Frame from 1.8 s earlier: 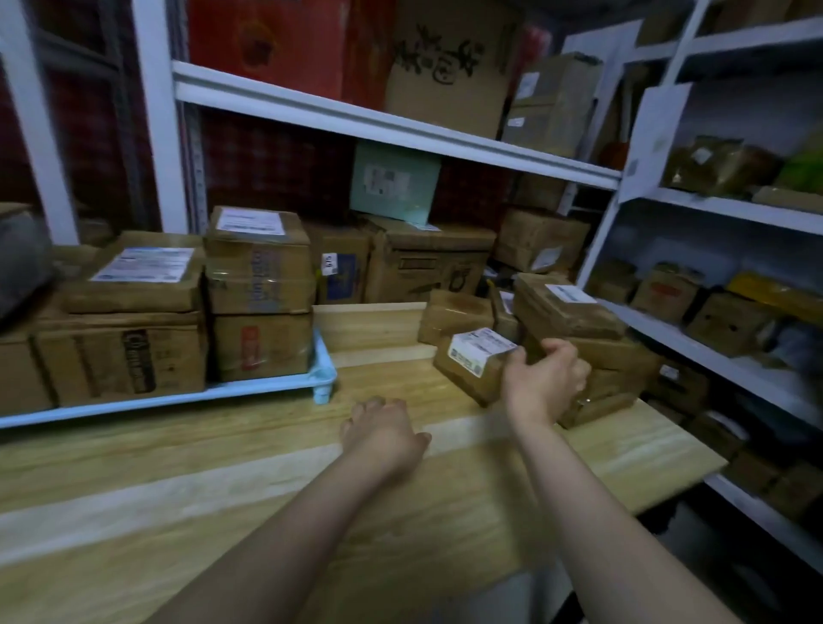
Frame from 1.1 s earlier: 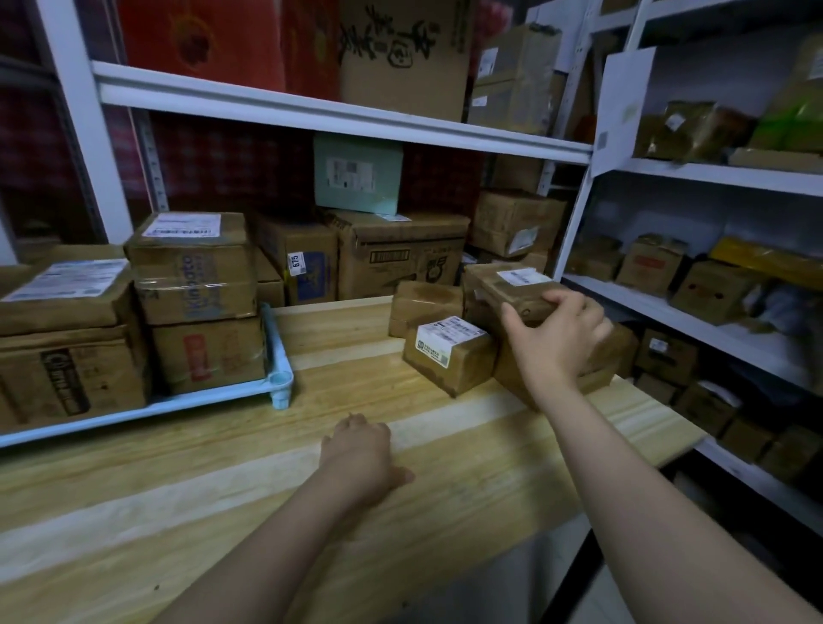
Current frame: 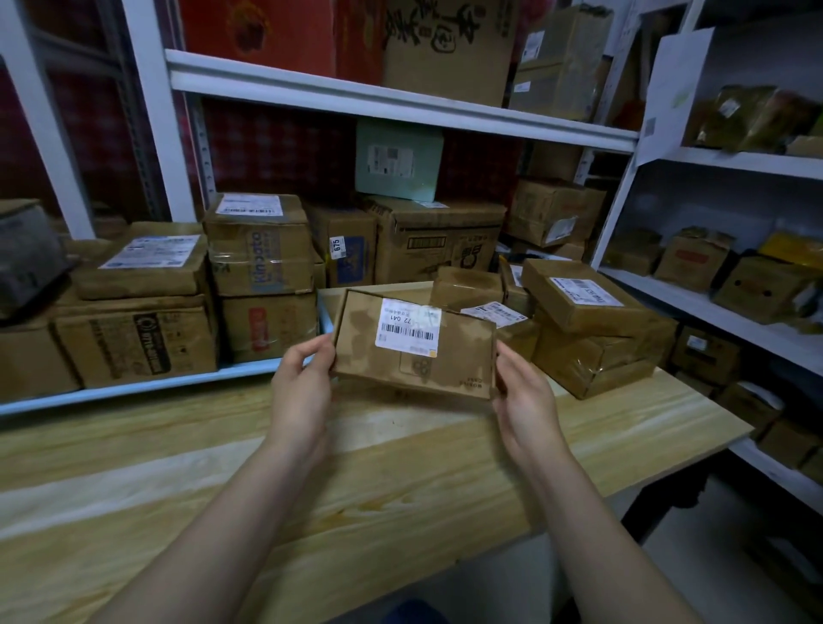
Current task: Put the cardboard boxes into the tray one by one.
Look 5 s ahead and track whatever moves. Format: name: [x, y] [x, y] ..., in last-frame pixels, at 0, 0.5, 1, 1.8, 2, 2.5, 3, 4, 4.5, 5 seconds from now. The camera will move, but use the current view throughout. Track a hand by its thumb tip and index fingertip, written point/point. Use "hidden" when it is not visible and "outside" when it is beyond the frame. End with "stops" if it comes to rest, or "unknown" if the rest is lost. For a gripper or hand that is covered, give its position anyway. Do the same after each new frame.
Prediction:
flat stained cardboard box with small barcode label: [414, 344] [404, 347] [408, 365] [410, 360] [410, 358] [395, 372] [368, 359] [133, 239] [130, 242] [142, 240]
left hand: [331, 340]/[336, 333] [313, 355]/[317, 339] [321, 353]/[323, 345] [327, 373]/[317, 334] [316, 354]/[318, 331] [321, 354]/[292, 334] [296, 350]/[272, 322] [149, 389]/[133, 403] [137, 391]/[121, 390] [209, 397]/[178, 388]
right hand: [497, 361]/[490, 342] [495, 357]/[488, 335] [498, 349]/[484, 347] [484, 373]/[493, 346] [497, 364]/[492, 349] [474, 370]/[461, 363] [440, 397]/[444, 371] [163, 271]/[170, 293] [160, 255]/[167, 234] [270, 277]/[273, 262]

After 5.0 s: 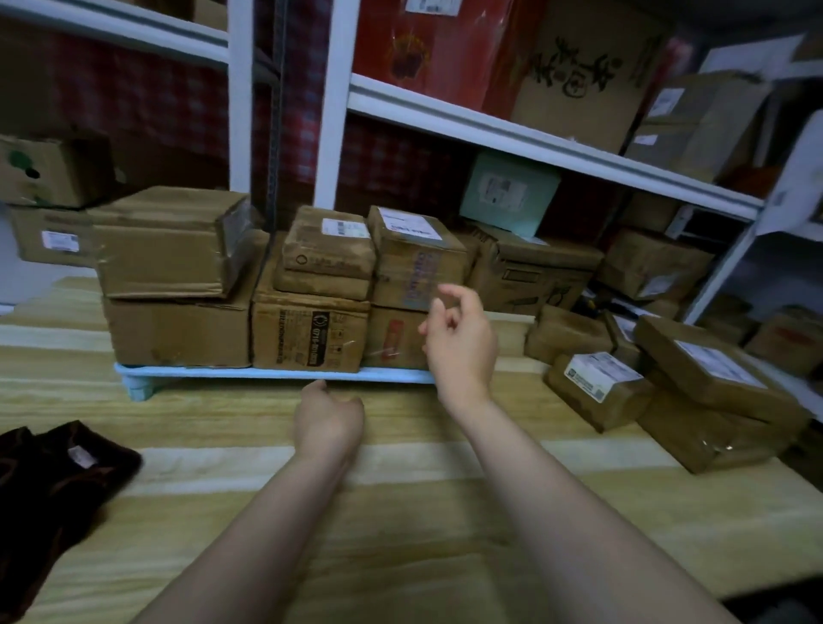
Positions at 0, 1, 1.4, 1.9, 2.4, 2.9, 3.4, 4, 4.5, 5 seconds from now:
small cardboard box with wraparound white and green label: [599, 389] [571, 363] [524, 369] [507, 369] [497, 362] [505, 369] [509, 379] [502, 377] [500, 391] [494, 388]
left hand: [351, 396]/[318, 380] [537, 468]/[504, 423] [476, 356]/[480, 357] [471, 356]/[461, 347] [454, 365]/[460, 356] [452, 360]/[458, 355] [470, 361]/[460, 346] [464, 403]/[462, 355] [480, 383]/[463, 373] [484, 396]/[454, 356]
right hand: [437, 298]/[439, 284] [583, 400]/[625, 385] [602, 403]/[584, 386] [565, 402]/[571, 379] [544, 408]/[555, 381] [584, 397]/[580, 380] [610, 396]/[566, 386] [599, 398]/[565, 388] [579, 401]/[558, 383] [593, 397]/[553, 385]

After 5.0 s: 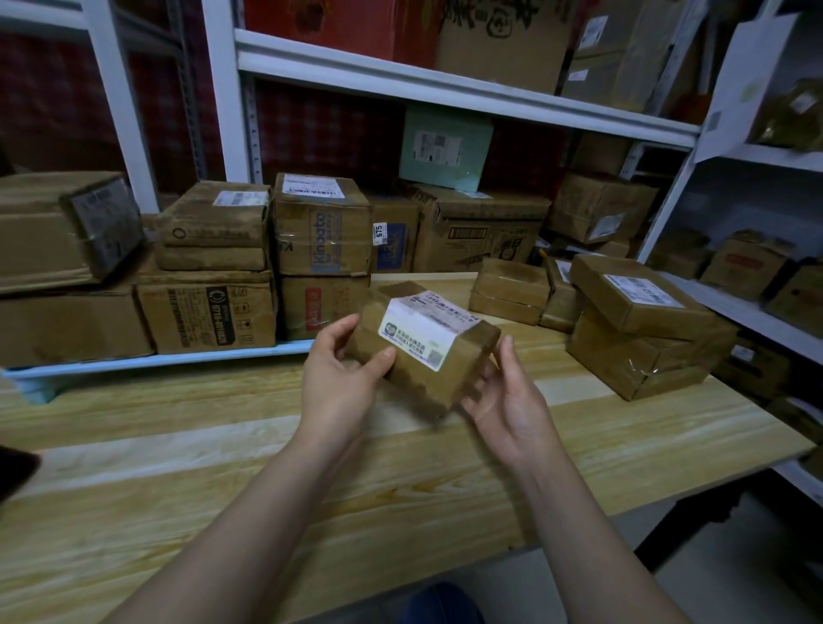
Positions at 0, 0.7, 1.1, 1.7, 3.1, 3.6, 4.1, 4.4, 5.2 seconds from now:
small cardboard box with wraparound white and green label: [423, 344] [410, 340] [366, 326] [95, 262] outside [52, 238] [103, 235] [137, 236] [107, 231]
worn cardboard box with label on its end: [64, 229] [64, 229] [64, 229] [64, 229] [121, 209] [151, 197] [136, 185] [125, 187] [125, 187]
left hand: [391, 349]/[360, 314] [382, 353]/[342, 317] [324, 332]/[263, 302] outside outside outside outside outside [267, 263]/[275, 246]
right hand: [500, 336]/[469, 331] [447, 367]/[446, 338] [407, 361]/[399, 327] [159, 206]/[145, 207] outside/[80, 181] [116, 188]/[103, 166] [122, 167]/[133, 183] [81, 155]/[102, 174] [358, 169]/[338, 166]

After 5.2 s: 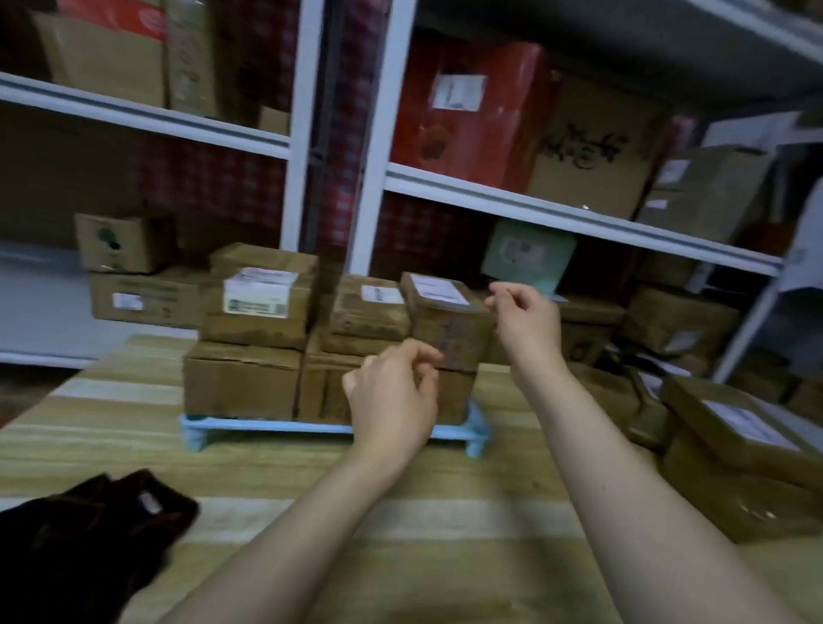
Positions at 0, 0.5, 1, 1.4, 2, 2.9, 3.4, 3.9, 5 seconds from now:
flat cardboard mailer box with white label: [739, 428] [772, 437] [776, 433] [716, 435] [605, 448] [629, 444] [646, 479] [630, 479] [658, 454]
left hand: [427, 365]/[436, 351] [617, 512]/[595, 466] [610, 547]/[576, 492] [622, 541]/[589, 490] [563, 457]/[528, 439] [565, 485]/[556, 432] [558, 455]/[577, 440] [564, 464]/[567, 437] [610, 461]/[608, 436]
right hand: [499, 290]/[483, 287] [750, 467]/[799, 473] [720, 444]/[783, 451] [665, 485]/[725, 470] [631, 494]/[649, 482] [663, 507]/[667, 476] [709, 490]/[668, 468] [648, 504]/[649, 481] [631, 494]/[678, 469]

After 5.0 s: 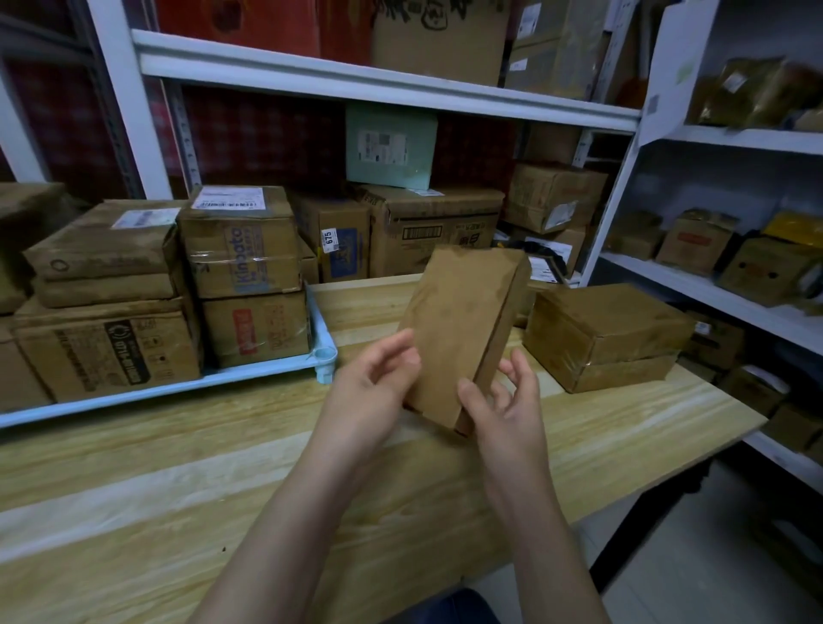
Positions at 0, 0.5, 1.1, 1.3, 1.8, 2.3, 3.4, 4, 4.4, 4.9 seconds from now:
flat cardboard mailer box with white label: [463, 335] [399, 336] [402, 317] [389, 274] [243, 174] [222, 179] [230, 183] stops
large taped cardboard box with shipping label: [608, 336] [608, 336] [608, 336] [608, 336] [608, 336] [608, 336] [606, 309] [526, 334] [521, 332] [486, 292]
left hand: [420, 355]/[420, 328] [413, 354]/[382, 337] [353, 316]/[335, 314] [317, 339]/[287, 323] [276, 387]/[264, 348] [253, 389]/[264, 355] [448, 413]/[439, 396] [451, 308]/[434, 282] [454, 266]/[440, 258] [412, 261]/[424, 263]
right hand: [457, 381]/[508, 343] [427, 399]/[411, 372] [448, 383]/[438, 372] [429, 343]/[418, 343] [289, 172]/[298, 193] [239, 177]/[286, 176] [567, 351]/[594, 344] [598, 370]/[590, 369] [589, 355]/[581, 340] [551, 329]/[546, 311]

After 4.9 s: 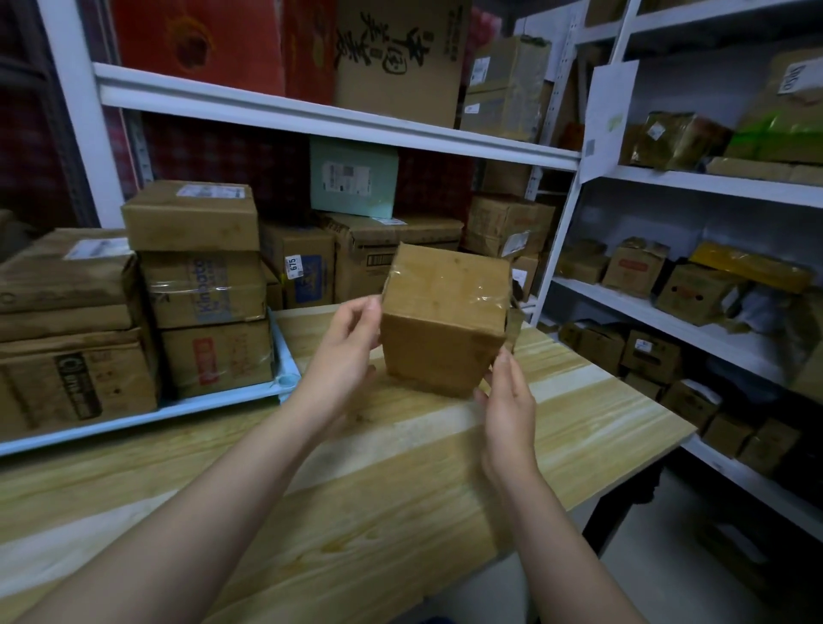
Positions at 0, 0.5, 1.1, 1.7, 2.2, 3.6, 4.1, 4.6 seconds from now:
large taped cardboard box with shipping label: [445, 318] [381, 309] [376, 318] [387, 316] [384, 325] [394, 344] [391, 333] [383, 311]
left hand: [373, 292]/[385, 293] [326, 336]/[314, 288] [278, 323]/[312, 335] [328, 351]/[307, 351] [329, 314]/[350, 321] [302, 385]/[326, 345] [312, 332]/[298, 333] [306, 358]/[306, 352]
right hand: [503, 352]/[499, 335] [446, 343]/[436, 325] [431, 365]/[423, 348] [434, 368]/[437, 340] [437, 367]/[437, 351] [436, 354]/[420, 352] [434, 359]/[422, 351] [399, 384]/[409, 348]

